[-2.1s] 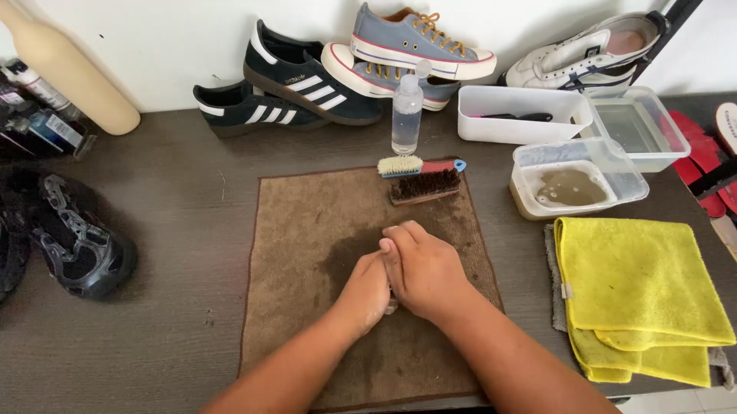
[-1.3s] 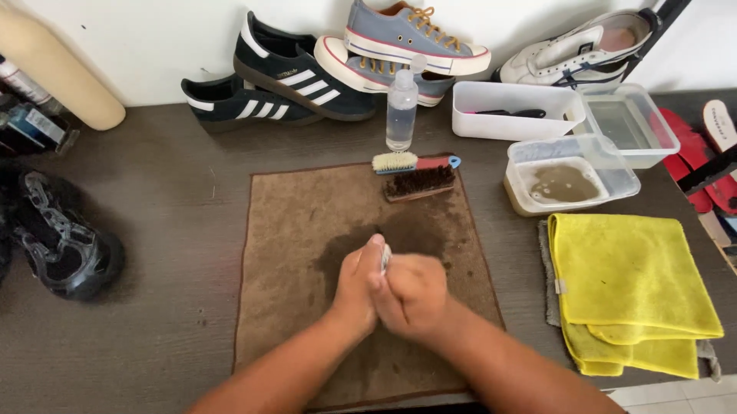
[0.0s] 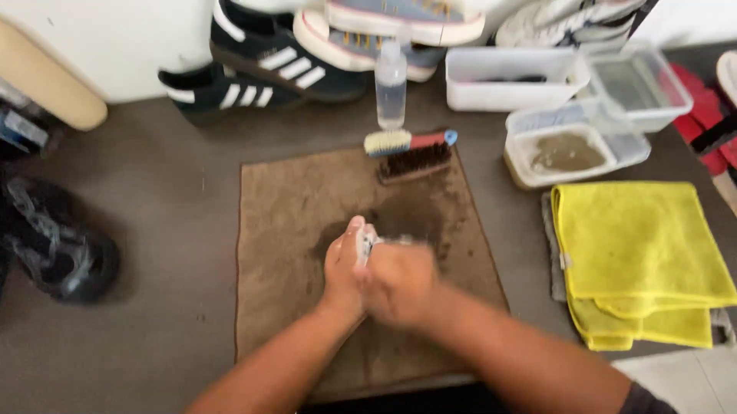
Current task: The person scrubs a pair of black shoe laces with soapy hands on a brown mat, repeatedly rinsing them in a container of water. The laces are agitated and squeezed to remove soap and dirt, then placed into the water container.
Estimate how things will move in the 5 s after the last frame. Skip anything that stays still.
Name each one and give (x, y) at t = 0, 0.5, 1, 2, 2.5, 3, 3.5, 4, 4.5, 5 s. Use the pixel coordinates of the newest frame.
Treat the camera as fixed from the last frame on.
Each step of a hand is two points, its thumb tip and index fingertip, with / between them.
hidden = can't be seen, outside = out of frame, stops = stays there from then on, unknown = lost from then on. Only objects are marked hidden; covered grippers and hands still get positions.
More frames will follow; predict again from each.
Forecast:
black shoelaces: (371, 243) (377, 224) (383, 236) (365, 237) (385, 253) (386, 260) (379, 246) (372, 232) (380, 239) (376, 232)
left hand: (359, 221)/(370, 244) (371, 219)/(380, 229) (372, 225)/(394, 254) (349, 211)/(367, 233) (404, 230)/(405, 256) (373, 224)/(398, 238) (381, 234)/(378, 237) (382, 233)/(391, 243) (370, 226)/(375, 250) (387, 231)/(375, 225)
right hand: (358, 274)/(375, 285) (381, 225)/(391, 222) (386, 222)/(398, 231) (359, 253)/(379, 254) (378, 222)/(398, 235) (376, 220)/(390, 235) (367, 239)/(390, 262) (362, 271)/(380, 278) (365, 270)/(384, 292) (357, 273)/(380, 290)

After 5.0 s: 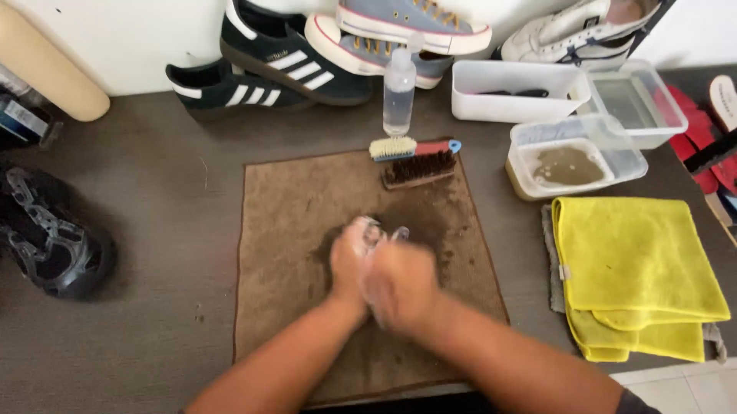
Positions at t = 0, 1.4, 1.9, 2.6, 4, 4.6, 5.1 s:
black shoelaces: (379, 236) (376, 239) (392, 198) (450, 225) (377, 222) (386, 235) hidden
left hand: (389, 235)/(376, 229) (398, 251)/(402, 229) (339, 165)/(356, 180) (464, 183)/(471, 189) (363, 186)/(379, 193) (377, 193)/(395, 224) (398, 209)/(413, 234)
right hand: (361, 276)/(382, 294) (389, 221)/(408, 238) (425, 200)/(430, 234) (420, 230)/(415, 253) (414, 224)/(417, 192) (397, 236)/(402, 252) (393, 231)/(398, 246)

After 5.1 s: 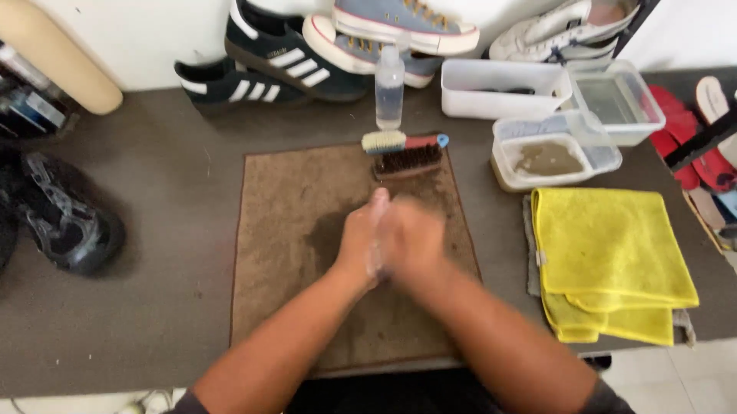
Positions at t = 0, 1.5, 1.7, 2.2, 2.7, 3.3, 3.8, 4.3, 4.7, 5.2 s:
black shoelaces: hidden hidden (365, 228) (369, 223) (387, 239) (393, 251) (398, 262) stops
left hand: (388, 198)/(404, 224) (365, 219)/(381, 237) (352, 207)/(368, 230) (363, 211)/(375, 234) (384, 213)/(399, 232) (390, 212)/(398, 233) (387, 225)/(409, 250) (377, 223)/(390, 243) (381, 218)/(399, 236) (383, 219)/(403, 231)
right hand: (383, 219)/(388, 233) (378, 215)/(383, 229) (356, 259)/(368, 270) (363, 244)/(375, 256) (387, 193)/(393, 223) (393, 202)/(399, 236) (388, 201)/(404, 236) (375, 234)/(395, 251) (381, 227)/(397, 243) (381, 199)/(402, 225)

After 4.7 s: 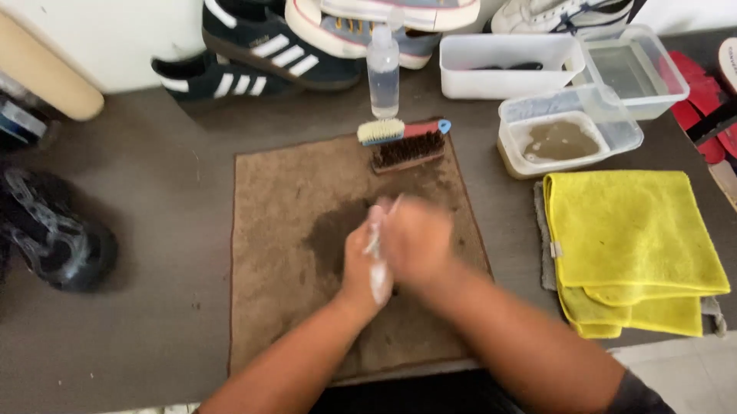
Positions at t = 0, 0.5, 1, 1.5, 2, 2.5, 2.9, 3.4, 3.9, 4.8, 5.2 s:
black shoelaces: (396, 263) (395, 264) (379, 213) (365, 204) (367, 212) (379, 226) (378, 223) (385, 216) (384, 229) (389, 245) (381, 260)
left hand: (378, 214)/(398, 231) (381, 213)/(403, 225) (341, 186)/(370, 205) (352, 189)/(354, 199) (351, 194)/(360, 197) (372, 201)/(385, 226) (368, 211)/(379, 231) (390, 228)/(387, 242) (382, 222)/(398, 236) (395, 236)/(393, 251) (376, 222)/(380, 245)
right hand: (378, 223)/(397, 239) (375, 195)/(400, 221) (411, 172)/(393, 183) (362, 231)/(367, 202) (388, 214)/(398, 219) (379, 215)/(397, 235) (357, 271)/(375, 286) (382, 192)/(387, 217) (388, 187)/(384, 212) (389, 199)/(404, 226) (371, 210)/(389, 231)

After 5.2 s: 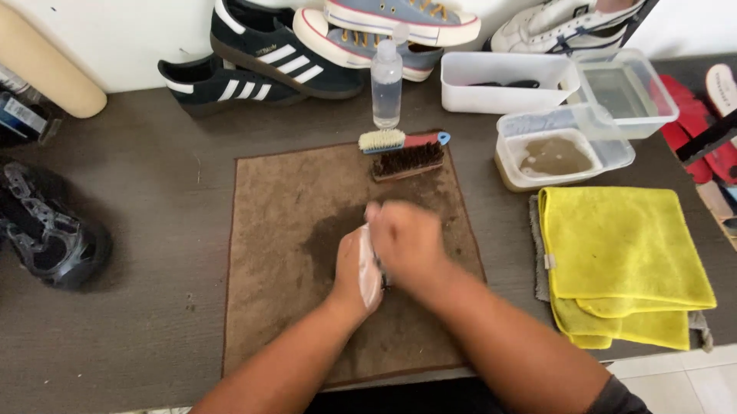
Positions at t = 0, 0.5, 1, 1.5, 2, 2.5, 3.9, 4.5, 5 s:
black shoelaces: (379, 267) (377, 251) (374, 235) (379, 224) (368, 256) (353, 220) (326, 226) (378, 173) (540, 126)
left hand: (374, 229)/(378, 252) (398, 238)/(393, 249) (360, 225)/(365, 246) (372, 233)/(367, 240) (365, 210)/(374, 235) (331, 195)/(337, 210) (322, 197)/(337, 204) (339, 202)/(362, 194) (365, 212)/(381, 211)
right hand: (370, 217)/(387, 239) (371, 238)/(390, 250) (353, 271)/(369, 281) (363, 250)/(372, 271) (369, 226)/(382, 241) (356, 232)/(347, 207) (333, 256)/(325, 233) (385, 183)/(384, 188) (553, 131)/(551, 121)

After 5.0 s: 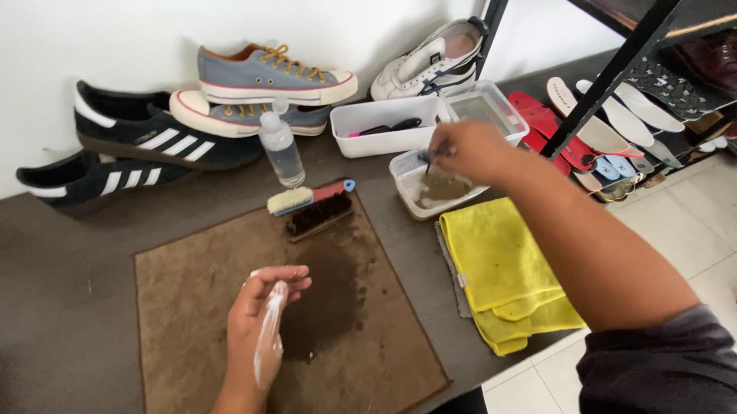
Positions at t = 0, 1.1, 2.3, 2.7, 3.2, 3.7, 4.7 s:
black shoelaces: (427, 159) (425, 183) (433, 181) (446, 169) (450, 157) (457, 156) (476, 149)
left hand: (281, 283)/(297, 276) (381, 288)/(370, 295) (426, 176)/(417, 181) (464, 181)/(442, 148) (443, 162)/(436, 160) (458, 172)/(447, 169) (476, 134)/(453, 174)
right hand: (439, 162)/(435, 153) (440, 184)/(440, 182) (434, 186)/(433, 177) (435, 152)/(442, 149) (454, 163)/(446, 153) (455, 159)/(457, 151) (463, 158)/(469, 149)

